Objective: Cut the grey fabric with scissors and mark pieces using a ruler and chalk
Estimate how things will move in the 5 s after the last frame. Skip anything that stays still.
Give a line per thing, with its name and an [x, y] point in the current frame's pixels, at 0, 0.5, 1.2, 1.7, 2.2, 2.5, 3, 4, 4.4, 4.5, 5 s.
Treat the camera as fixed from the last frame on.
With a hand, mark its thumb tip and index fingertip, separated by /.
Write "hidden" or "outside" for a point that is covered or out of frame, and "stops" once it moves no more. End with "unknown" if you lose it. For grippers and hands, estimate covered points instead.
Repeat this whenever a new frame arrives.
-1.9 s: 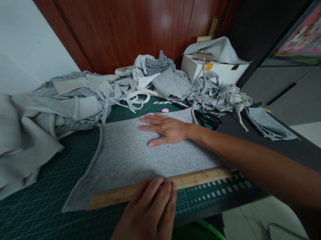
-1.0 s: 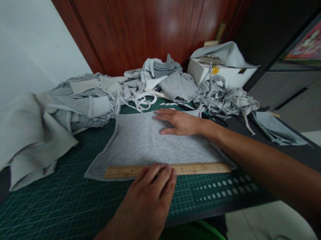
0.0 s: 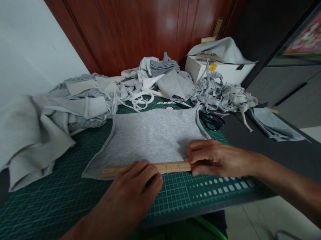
wooden ruler: [163, 168] [165, 166] [164, 164] [165, 163] [165, 163] [164, 163] [164, 161] [164, 164] stops
left hand: [157, 182]/[161, 184] [167, 176]/[168, 178] [177, 174]/[177, 179] [174, 172]/[179, 178] [175, 167]/[181, 174] [180, 173]/[182, 172] [184, 177]/[185, 173] [179, 167]/[177, 173] stops
right hand: [193, 175]/[197, 174] [192, 172]/[196, 175] [191, 167]/[194, 171] [191, 167]/[192, 169] [191, 166]/[192, 169] [191, 166]/[191, 168] [192, 166]/[192, 169] [186, 183]/[190, 165] [187, 165]/[186, 164] [190, 167]/[186, 165] [208, 172]/[201, 170]

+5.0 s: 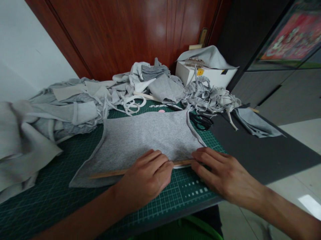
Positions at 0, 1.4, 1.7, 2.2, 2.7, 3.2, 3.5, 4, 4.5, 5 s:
left hand: [171, 168]/[168, 176] [168, 182]/[183, 174] [168, 179]/[185, 174] [170, 174]/[185, 172] [176, 170]/[181, 169] [178, 170]/[181, 171] [178, 170]/[181, 171] [178, 168]/[181, 172] [176, 165]/[177, 173] [176, 165]/[176, 172]
right hand: [198, 171]/[192, 170] [209, 167]/[201, 167] [218, 162]/[211, 163] [218, 155]/[214, 159] [220, 159]/[219, 164] [220, 157]/[218, 163] [221, 163]/[216, 163] [214, 172]/[204, 174] [188, 176]/[193, 174] [196, 166]/[193, 166]

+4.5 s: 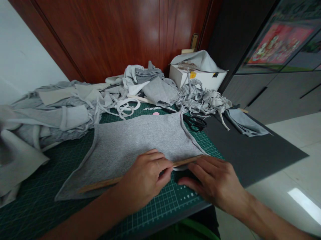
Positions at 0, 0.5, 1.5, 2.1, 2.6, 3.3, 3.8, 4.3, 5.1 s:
wooden ruler: [149, 171] [150, 171] [150, 172] [151, 173] [151, 172] [148, 175] [152, 176] [152, 177] [155, 179]
left hand: [171, 168]/[172, 177] [171, 168]/[172, 176] [172, 171]/[173, 178] [172, 173]/[177, 174] [172, 176]/[175, 176] [166, 184]/[178, 171] [172, 202]/[174, 180] [174, 203]/[173, 181] [73, 180]/[73, 184]
right hand: [183, 179]/[188, 177] [191, 169]/[188, 168] [203, 169]/[201, 172] [205, 171]/[201, 171] [200, 173]/[191, 172] [182, 138]/[180, 137] [180, 142]/[179, 138] [162, 169]/[165, 170] [159, 185]/[164, 182]

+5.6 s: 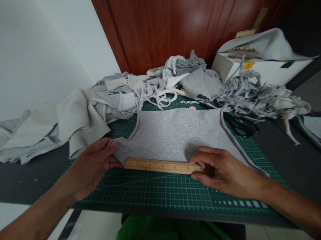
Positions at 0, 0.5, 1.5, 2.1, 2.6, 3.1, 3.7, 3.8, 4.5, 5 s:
wooden ruler: [188, 168] [189, 167] [187, 168] [188, 165] [180, 162] [179, 163] [184, 167] [184, 167] [185, 165] [186, 164]
left hand: [125, 146]/[121, 146] [120, 157]/[112, 151] [164, 173]/[164, 174] [187, 176]/[182, 174] [175, 161]/[181, 169] [167, 170]/[179, 173] [161, 175]/[162, 169] [168, 180]/[159, 171] [172, 173]/[165, 170] [179, 169]/[179, 171]
right hand: [193, 175]/[199, 174] [191, 174]/[200, 173] [189, 180]/[196, 174] [189, 172]/[192, 171] [184, 169]/[189, 163] [186, 173]/[191, 168] [188, 173]/[195, 175] [187, 173]/[195, 175] [186, 171]/[191, 172] [185, 170]/[190, 170]

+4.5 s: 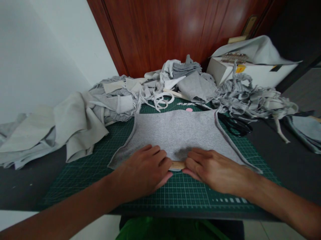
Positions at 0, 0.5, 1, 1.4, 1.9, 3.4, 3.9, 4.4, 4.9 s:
left hand: [171, 173]/[164, 170] [177, 169]/[177, 172] [178, 179]/[178, 178] [172, 172]/[172, 173] [167, 174]/[170, 174] [151, 179]/[157, 175] [160, 184]/[170, 168] [173, 195]/[179, 170] unknown
right hand: [184, 171]/[190, 172] [183, 170]/[188, 170] [184, 170]/[188, 170] [183, 169]/[188, 168] [183, 168]/[188, 168] [183, 173]/[190, 174] [183, 173]/[189, 175] [210, 127]/[204, 136] [206, 134]/[204, 139]

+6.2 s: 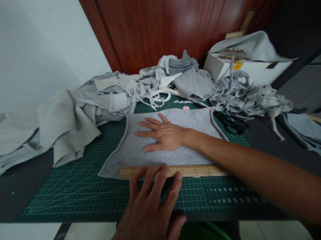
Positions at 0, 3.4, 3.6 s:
left hand: [184, 214]/[181, 177] [185, 230]/[180, 179] [184, 227]/[179, 179]
right hand: [145, 153]/[136, 135] [226, 146]/[240, 150] [227, 145]/[242, 152]

